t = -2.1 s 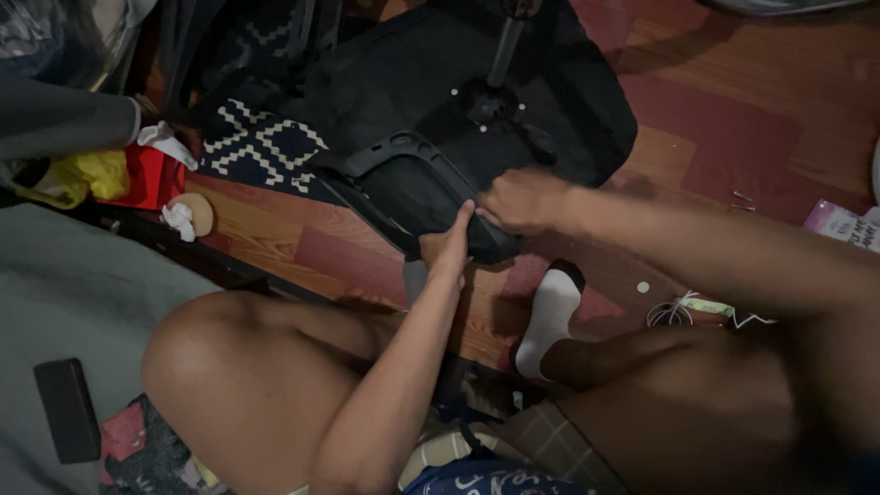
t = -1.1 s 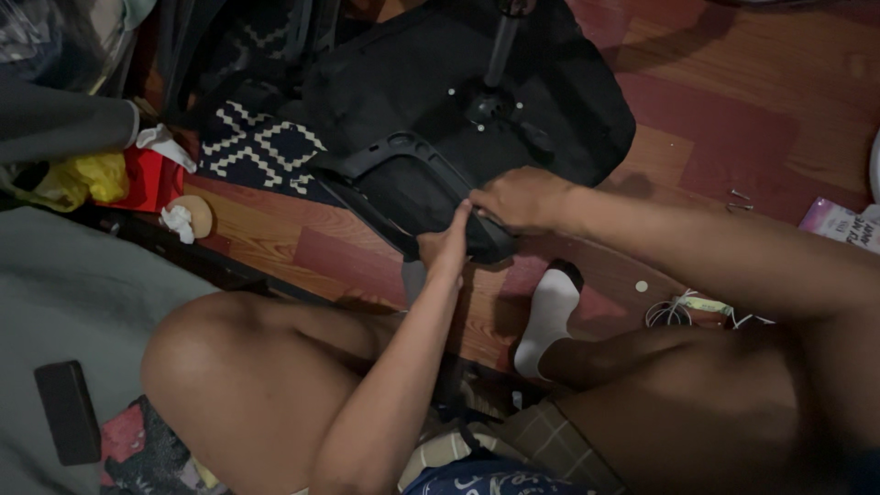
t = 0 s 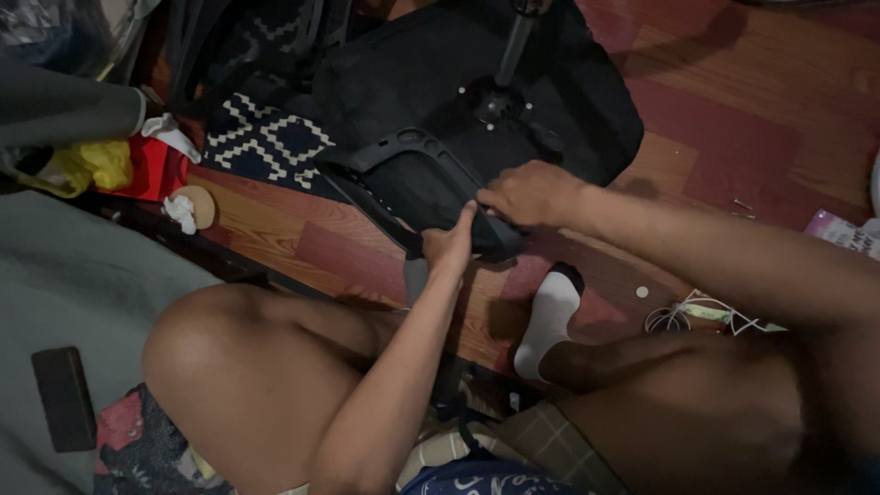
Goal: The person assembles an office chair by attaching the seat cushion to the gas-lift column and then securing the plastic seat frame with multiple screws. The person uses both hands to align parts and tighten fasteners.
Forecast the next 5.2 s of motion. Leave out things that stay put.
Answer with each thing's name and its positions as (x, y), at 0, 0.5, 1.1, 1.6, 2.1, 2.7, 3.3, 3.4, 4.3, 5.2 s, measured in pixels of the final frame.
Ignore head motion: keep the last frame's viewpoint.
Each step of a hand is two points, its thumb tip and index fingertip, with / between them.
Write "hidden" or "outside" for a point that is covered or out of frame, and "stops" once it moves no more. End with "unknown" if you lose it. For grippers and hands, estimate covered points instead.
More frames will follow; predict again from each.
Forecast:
black office chair seat with gas-lift column: (476, 113) (479, 113) (475, 113) (493, 112) (493, 103) stops
black plastic armrest frame: (417, 188) (418, 188) (417, 192) (433, 194) (458, 202) (473, 193) (462, 192) (462, 201) stops
metal hex key: hidden hidden hidden hidden (624, 229) (620, 220) (643, 165) (632, 176) (559, 192) (546, 185)
left hand: (472, 204)/(444, 224) (473, 202)/(457, 223) (474, 205)/(471, 228) (496, 205)/(483, 218) (519, 202)/(520, 211) (527, 199)/(528, 211) (541, 205)/(532, 221) (541, 199)/(530, 220) (548, 199)/(511, 232) (532, 190)/(505, 230)
right hand: (486, 213)/(488, 200) (488, 209)/(495, 197) (493, 206)/(508, 202) (511, 197)/(532, 205) (652, 203)/(648, 197) (631, 205)/(629, 203) (647, 169)/(638, 164) (634, 172)/(626, 174) (581, 185)/(574, 175) (573, 176)/(557, 171)

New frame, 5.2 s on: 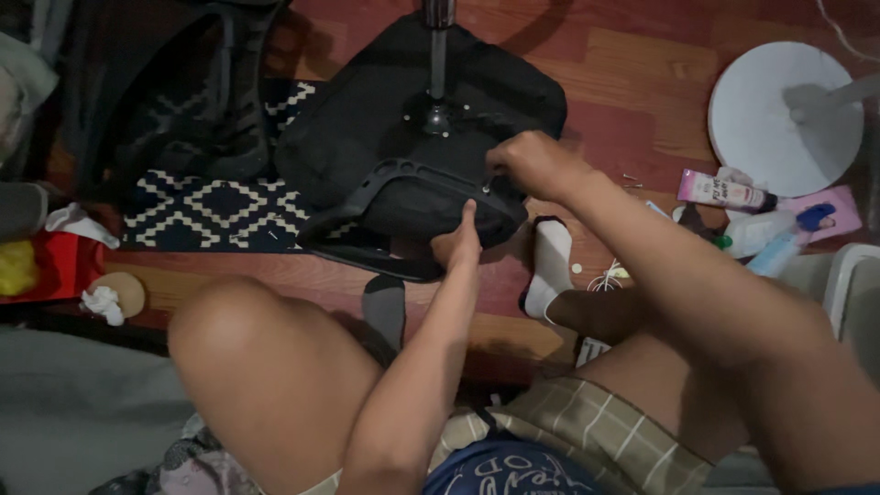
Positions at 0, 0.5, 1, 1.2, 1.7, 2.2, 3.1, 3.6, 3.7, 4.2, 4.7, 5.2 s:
right hand: (510, 168)/(496, 167) (495, 185)/(486, 186) (471, 182)/(502, 184) (474, 185)/(505, 185) (486, 158)/(513, 175) (484, 171)/(507, 183) (512, 177)/(483, 172) (493, 157)/(497, 174) (493, 150)/(500, 162) (487, 169)/(485, 162) (480, 169)/(499, 171) (499, 179)/(502, 173)

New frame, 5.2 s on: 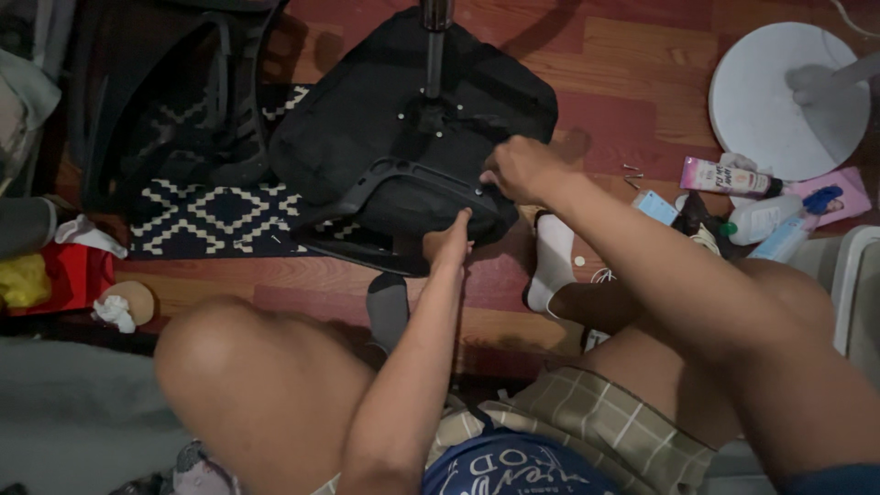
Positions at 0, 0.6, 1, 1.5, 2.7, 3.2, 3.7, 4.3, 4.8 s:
right hand: (489, 179)/(492, 173) (486, 186)/(474, 176) (463, 180)/(481, 172) (486, 160)/(474, 166) (478, 181)/(487, 174) (487, 163)/(480, 170) (476, 173)/(491, 187) (489, 195)/(487, 181) (487, 161)/(493, 183)

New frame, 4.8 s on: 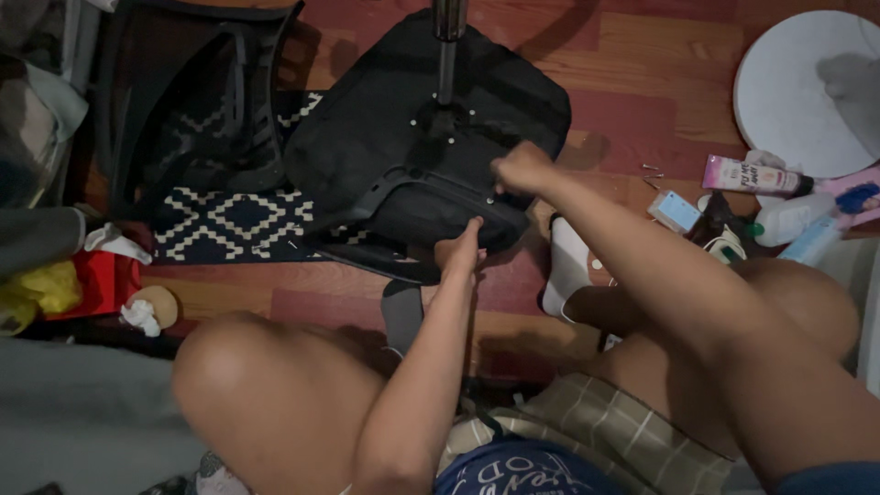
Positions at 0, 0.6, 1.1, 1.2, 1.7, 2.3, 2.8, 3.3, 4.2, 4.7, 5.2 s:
right hand: (496, 165)/(503, 187) (488, 187)/(511, 185) (493, 200)/(487, 169) (503, 205)/(490, 182) (477, 170)/(493, 183) (486, 189)/(507, 174) (483, 178)/(492, 195) (490, 192)/(478, 181) (486, 190)/(491, 183) (479, 195)/(496, 181) (470, 180)/(498, 180)

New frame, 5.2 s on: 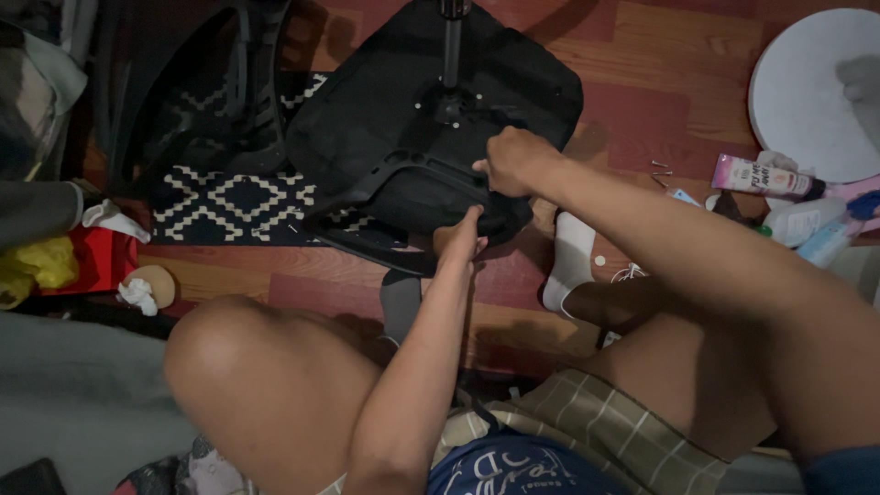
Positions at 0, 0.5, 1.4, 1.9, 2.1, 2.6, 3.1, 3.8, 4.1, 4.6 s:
black office chair seat with gas-lift column: (435, 124) (435, 124) (435, 124) (435, 124) (435, 124) (435, 124) (435, 124) (435, 124) (447, 129) (464, 124)
black plastic armrest frame: (415, 210) (415, 211) (423, 213) (444, 216) (452, 213) (466, 207) (467, 205) (454, 213) (438, 222) (438, 217)
silver screw: (493, 189) (493, 190) (505, 175) (505, 175) (505, 175) (505, 175) (505, 175) (505, 175) hidden hidden
silver screw: (659, 182) (659, 182) (659, 182) (659, 182) (659, 182) (659, 182) (645, 162) (593, 147) hidden hidden
left hand: (480, 208)/(478, 229) (480, 207)/(477, 227) (486, 200)/(487, 225) (500, 196)/(502, 213) (508, 195)/(509, 212) (516, 190)/(513, 201) (513, 190)/(515, 200) (512, 196)/(510, 209) (507, 206)/(509, 210) (507, 212)/(519, 225)
right hand: (476, 169)/(506, 170) (481, 174)/(508, 174) (496, 158)/(517, 163) (652, 148)/(651, 144) (629, 172)/(631, 170) (591, 187)/(594, 183) (630, 168)/(634, 160) (589, 147)/(573, 151) (503, 196)/(511, 154) (508, 188)/(519, 161)

